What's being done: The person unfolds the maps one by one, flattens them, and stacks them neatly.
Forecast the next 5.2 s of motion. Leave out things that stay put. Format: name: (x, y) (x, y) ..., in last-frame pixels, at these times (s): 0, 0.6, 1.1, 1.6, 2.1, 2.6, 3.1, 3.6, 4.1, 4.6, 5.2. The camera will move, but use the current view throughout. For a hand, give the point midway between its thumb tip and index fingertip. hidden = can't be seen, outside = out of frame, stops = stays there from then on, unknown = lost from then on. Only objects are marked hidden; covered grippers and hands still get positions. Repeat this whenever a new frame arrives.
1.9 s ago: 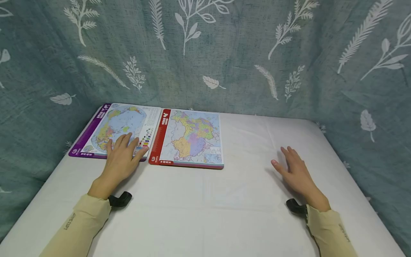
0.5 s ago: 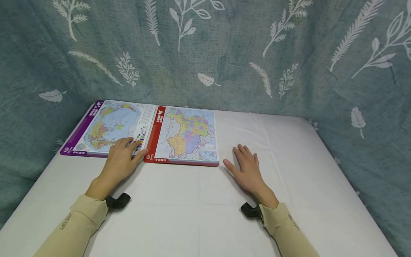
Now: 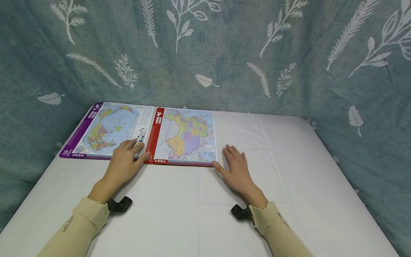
red-bordered folding China map: (182, 136) (183, 136) (184, 135) (183, 135) (184, 133) (189, 132) (193, 131) (195, 130) (198, 130) (202, 129) (210, 126)
right hand: (223, 155) (217, 155) (216, 157) (216, 159) (218, 158) (224, 156) (230, 155) (234, 155) (238, 155) (247, 155) (258, 156)

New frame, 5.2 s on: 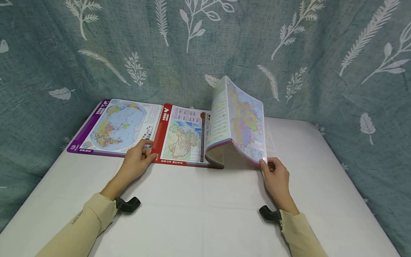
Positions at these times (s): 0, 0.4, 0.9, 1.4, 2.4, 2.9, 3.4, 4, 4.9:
red-bordered folding China map: (217, 127) (229, 129) (236, 128) (240, 129) (248, 131) (252, 133) (253, 137) (253, 142) (252, 142)
right hand: (265, 159) (276, 160) (283, 160) (292, 161) (314, 164) (328, 166) (336, 167) (337, 170) (331, 165)

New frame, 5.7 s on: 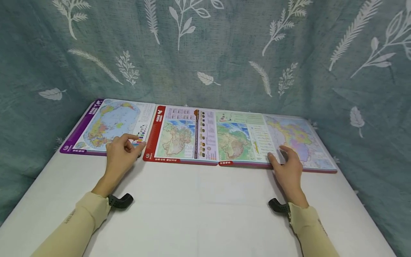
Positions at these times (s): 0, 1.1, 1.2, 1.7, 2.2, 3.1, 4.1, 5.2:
purple-bordered folding world map: (110, 126) (110, 126) (110, 126) (110, 126) (110, 126) (110, 126) (111, 127) (124, 130)
left hand: (149, 141) (126, 136) (124, 135) (115, 133) (98, 132) (80, 139) (79, 137) (93, 138)
right hand: (277, 150) (222, 142) (217, 142) (191, 144) (178, 145) (153, 148) (146, 148) (158, 148)

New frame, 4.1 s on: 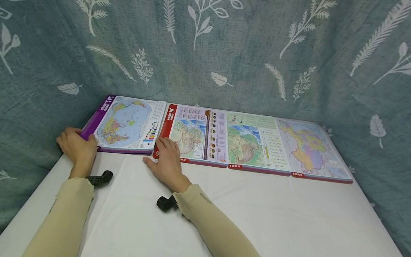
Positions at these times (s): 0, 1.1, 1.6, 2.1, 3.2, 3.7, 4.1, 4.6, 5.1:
purple-bordered folding world map: (125, 124) (137, 127) (142, 128) (154, 129) (176, 131) (184, 132) (189, 132) (192, 133) (194, 133)
left hand: (93, 132) (106, 134) (114, 134) (123, 135) (148, 141) (155, 143) (161, 144) (164, 144) (166, 145)
right hand: (157, 147) (169, 147) (176, 148) (186, 150) (207, 151) (214, 152) (220, 153) (224, 154) (226, 155)

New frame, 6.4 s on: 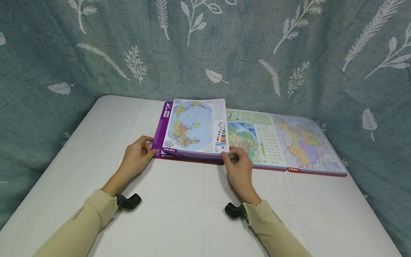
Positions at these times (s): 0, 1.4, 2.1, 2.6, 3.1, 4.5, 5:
purple-bordered folding world map: (195, 129) (212, 127) (231, 122) (237, 123) (243, 123) (253, 128) (254, 132)
right hand: (229, 154) (262, 151) (276, 152) (287, 153) (298, 154) (334, 161) (340, 164)

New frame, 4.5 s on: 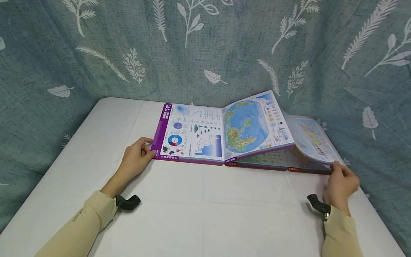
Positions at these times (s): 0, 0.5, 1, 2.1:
purple-bordered folding world map: (252, 128) (253, 132) (252, 137) (253, 138)
right hand: (335, 161) (341, 163) (345, 168) (346, 171)

